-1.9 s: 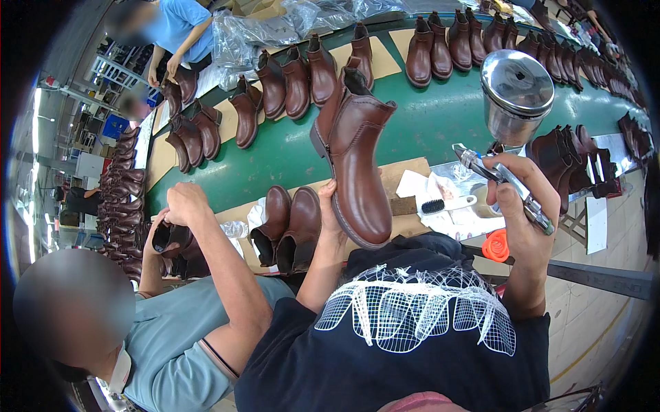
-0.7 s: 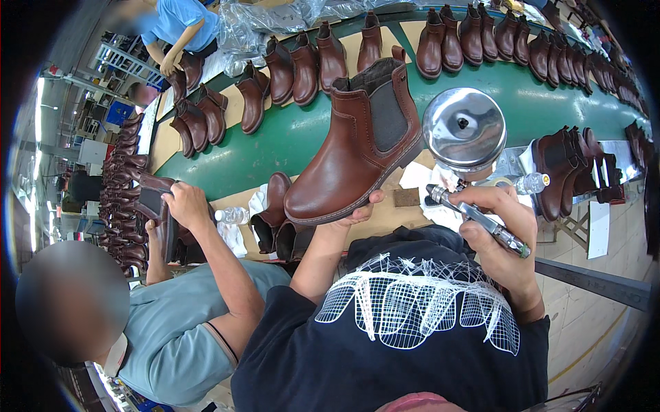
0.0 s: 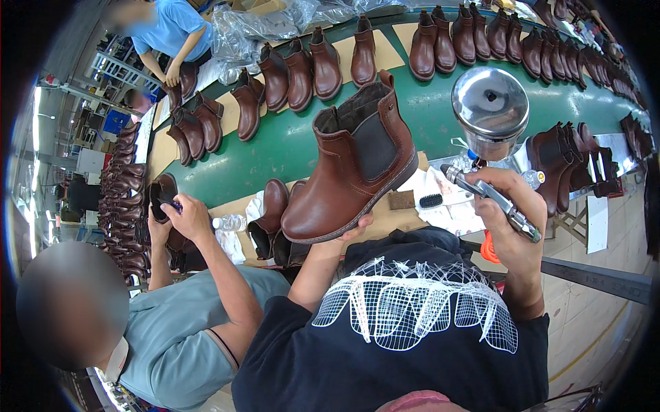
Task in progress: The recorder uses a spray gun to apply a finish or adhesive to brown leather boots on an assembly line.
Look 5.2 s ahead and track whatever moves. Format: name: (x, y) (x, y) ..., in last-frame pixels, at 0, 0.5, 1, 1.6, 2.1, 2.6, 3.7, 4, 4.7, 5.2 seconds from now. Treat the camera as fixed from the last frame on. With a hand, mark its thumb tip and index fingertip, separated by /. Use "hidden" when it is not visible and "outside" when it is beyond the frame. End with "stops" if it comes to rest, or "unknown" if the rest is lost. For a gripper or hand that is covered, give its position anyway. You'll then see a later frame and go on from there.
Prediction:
metal spray gun with cup: (487, 165) (488, 146) (465, 178) (486, 169) (498, 169) (485, 182) (515, 176) (521, 183) (522, 178) (560, 161)
brown leather ankle boot: (353, 165) (348, 167) (343, 161) (352, 159) (359, 154) (360, 149) (366, 157) (373, 156) (394, 158) (413, 147)
left hand: (319, 179)/(359, 171) (332, 178)/(375, 173) (333, 174)/(367, 158) (335, 171)/(374, 162) (341, 175)/(368, 165) (349, 176)/(364, 157) (345, 177)/(370, 167) (349, 176)/(377, 167) (348, 175)/(378, 168) (369, 159)/(394, 157)
right hand: (474, 204)/(475, 179) (481, 184)/(476, 160) (456, 215)/(455, 191) (467, 212)/(467, 183) (481, 203)/(481, 179) (467, 218)/(468, 194) (505, 193)/(502, 181) (511, 195)/(509, 183) (513, 198)/(514, 184) (548, 182)/(545, 163)

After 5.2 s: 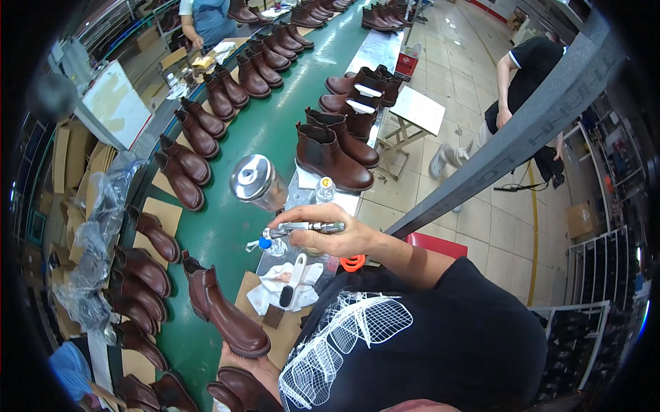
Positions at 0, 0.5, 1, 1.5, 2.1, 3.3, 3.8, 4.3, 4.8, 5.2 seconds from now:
metal spray gun with cup: (280, 209) (286, 174) (290, 165) (289, 173) (277, 176) (189, 321) (205, 342) (224, 356) (225, 336) (211, 309)
brown leather ankle boot: (222, 307) (178, 265) (163, 214) (169, 218) stops
brown leather ankle boot: (157, 235) (157, 235) (157, 235) (158, 238) (120, 243) (201, 344) (196, 342) (191, 350) (187, 357) (189, 352)
left hand: (223, 328)/(233, 304) (206, 295)/(212, 270) (181, 233)/(189, 221) (168, 266)/(178, 269) (138, 270)/(142, 252) (255, 333)/(228, 331) (252, 331)/(224, 328) (248, 335)/(224, 331) (245, 343)/(227, 336) (248, 345)/(224, 337)
right hand: (289, 239)/(273, 229) (299, 191)/(288, 188) (298, 176)/(297, 180) (294, 181)/(294, 184) (288, 184)/(284, 185) (214, 348)/(202, 329) (233, 371)/(220, 347) (259, 380)/(235, 367) (252, 362)/(236, 346) (234, 339)/(223, 321)

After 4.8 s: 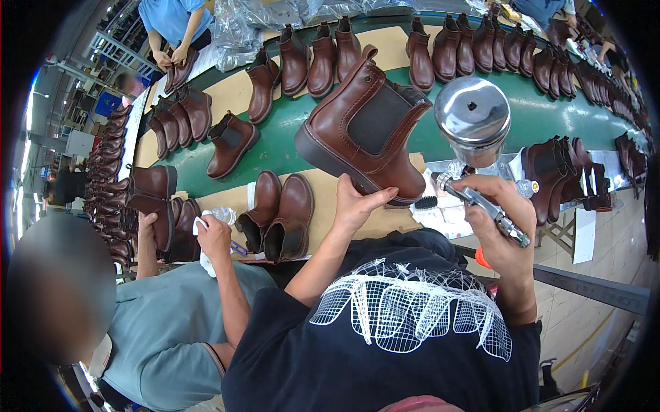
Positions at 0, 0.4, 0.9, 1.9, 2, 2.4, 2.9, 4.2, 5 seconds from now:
metal spray gun with cup: (476, 173) (510, 150) (514, 143) (506, 162) (501, 165) (475, 194) (508, 177) (458, 189) (484, 168)
brown leather ankle boot: (361, 132) (365, 133) (369, 152) (367, 164) (367, 162) (362, 154) (368, 165) (354, 135) (356, 160)
left hand: (396, 190)/(383, 167) (391, 194)/(376, 164) (333, 167)/(360, 153) (348, 166)/(397, 178) (347, 165)/(398, 178) (345, 163)/(395, 176) (347, 168)/(396, 188) (358, 182)/(354, 157) (320, 166)/(351, 154)
right hand: (460, 215)/(461, 189) (492, 186)/(490, 165) (500, 175)/(497, 155) (491, 194)/(489, 174) (486, 201)/(486, 179) (461, 237)/(464, 210) (491, 219)/(488, 194) (444, 234)/(449, 205) (470, 208)/(472, 181)

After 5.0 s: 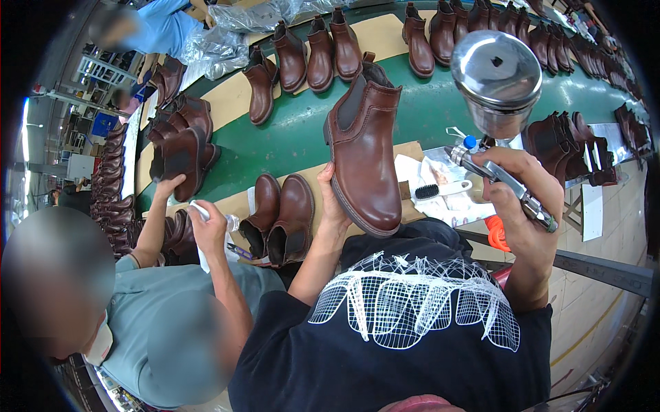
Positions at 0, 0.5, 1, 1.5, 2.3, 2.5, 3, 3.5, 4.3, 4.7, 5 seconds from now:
metal spray gun with cup: (497, 144) (491, 150) (467, 171) (523, 148) (552, 138) (548, 136) (546, 139) (556, 128) (509, 108) (502, 124) (484, 147)
brown leather ankle boot: (364, 149) (355, 151) (358, 149) (346, 141) (410, 44) (408, 45) (413, 48) stops
brown leather ankle boot: (346, 46) (346, 46) (346, 46) (346, 46) (346, 46) (346, 46) (361, 37) (362, 1) (358, 131) (355, 124) (355, 122)
left hand: (326, 160)/(357, 146) (330, 155)/(372, 150) (339, 157)/(387, 152) (320, 161)/(344, 152) (403, 71)/(407, 77) (403, 75)/(403, 91) (364, 61)/(365, 70) (351, 49)/(380, 42) (392, 184)/(365, 154) (392, 181)/(362, 152) (393, 179)/(361, 152)
right hand: (488, 186)/(486, 159) (479, 195)/(479, 166) (458, 213)/(461, 186) (523, 173)/(511, 159) (557, 149)/(546, 148) (553, 145)/(543, 145) (550, 154)/(541, 148) (558, 146)/(544, 141) (511, 148)/(497, 125) (496, 168)/(488, 143) (474, 197)/(471, 168)

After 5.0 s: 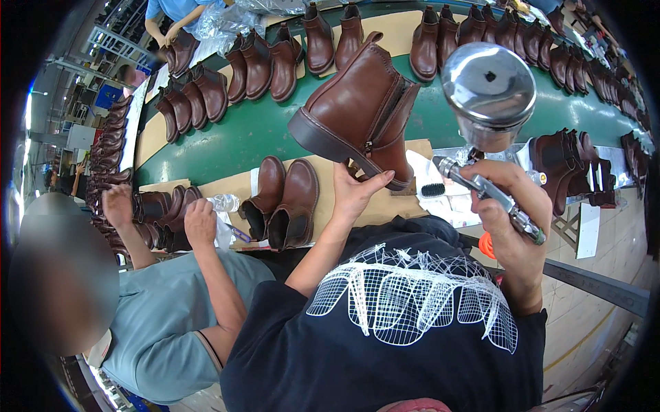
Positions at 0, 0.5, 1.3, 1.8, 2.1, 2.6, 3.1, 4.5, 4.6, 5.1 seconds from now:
metal spray gun with cup: (488, 157) (487, 161) (517, 134) (512, 146) (486, 169) (511, 152) (527, 109) (493, 151) (505, 140) (505, 138)
brown leather ankle boot: (358, 115) (369, 114) (372, 142) (370, 138) (361, 132) (369, 136) (377, 138) (362, 136) (372, 139) (371, 137)
left hand: (393, 175)/(363, 144) (386, 173)/(364, 137) (336, 151)/(382, 143) (339, 151)/(380, 149) (334, 149)/(376, 153) (332, 150)/(380, 153) (342, 151)/(385, 152) (340, 148)/(380, 138) (343, 153)/(389, 146) (341, 155)/(388, 147)
right hand: (471, 208)/(472, 176) (472, 206)/(474, 177) (504, 171)/(499, 146) (498, 187)/(493, 161) (470, 215)/(473, 185) (498, 181)/(495, 165) (516, 136)/(507, 119) (485, 178)/(478, 162) (491, 178)/(487, 156) (498, 167)/(488, 150)

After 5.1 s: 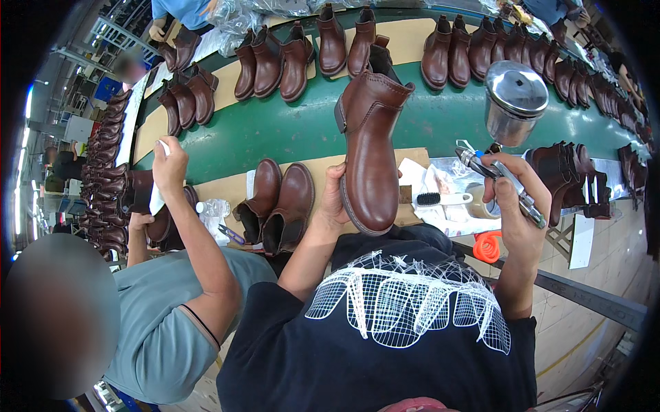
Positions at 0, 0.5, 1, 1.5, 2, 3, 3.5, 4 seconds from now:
metal spray gun with cup: (505, 151) (504, 165) (484, 167) (557, 173) (553, 171) (551, 165) (551, 156) (515, 136)
brown leather ankle boot: (371, 144) (365, 122) (365, 112) (401, 100) (407, 54) (414, 41) (414, 41) hidden
brown leather ankle boot: (361, 43) (361, 43) (361, 43) (361, 43) (361, 43) outside (361, 82) (363, 141)
left hand: (340, 162)/(387, 155) (364, 166)/(365, 138) (371, 164)/(351, 137) (381, 110)/(408, 106) (397, 73)/(403, 79) (371, 43)/(373, 44) (384, 161)/(385, 123) (395, 197)/(376, 166)
right hand: (498, 180)/(488, 162) (486, 202)/(483, 178) (476, 209)/(471, 182) (558, 192)/(546, 187) (558, 180)/(545, 184) (551, 187)/(542, 176) (553, 185)/(536, 167) (499, 183)/(495, 152)

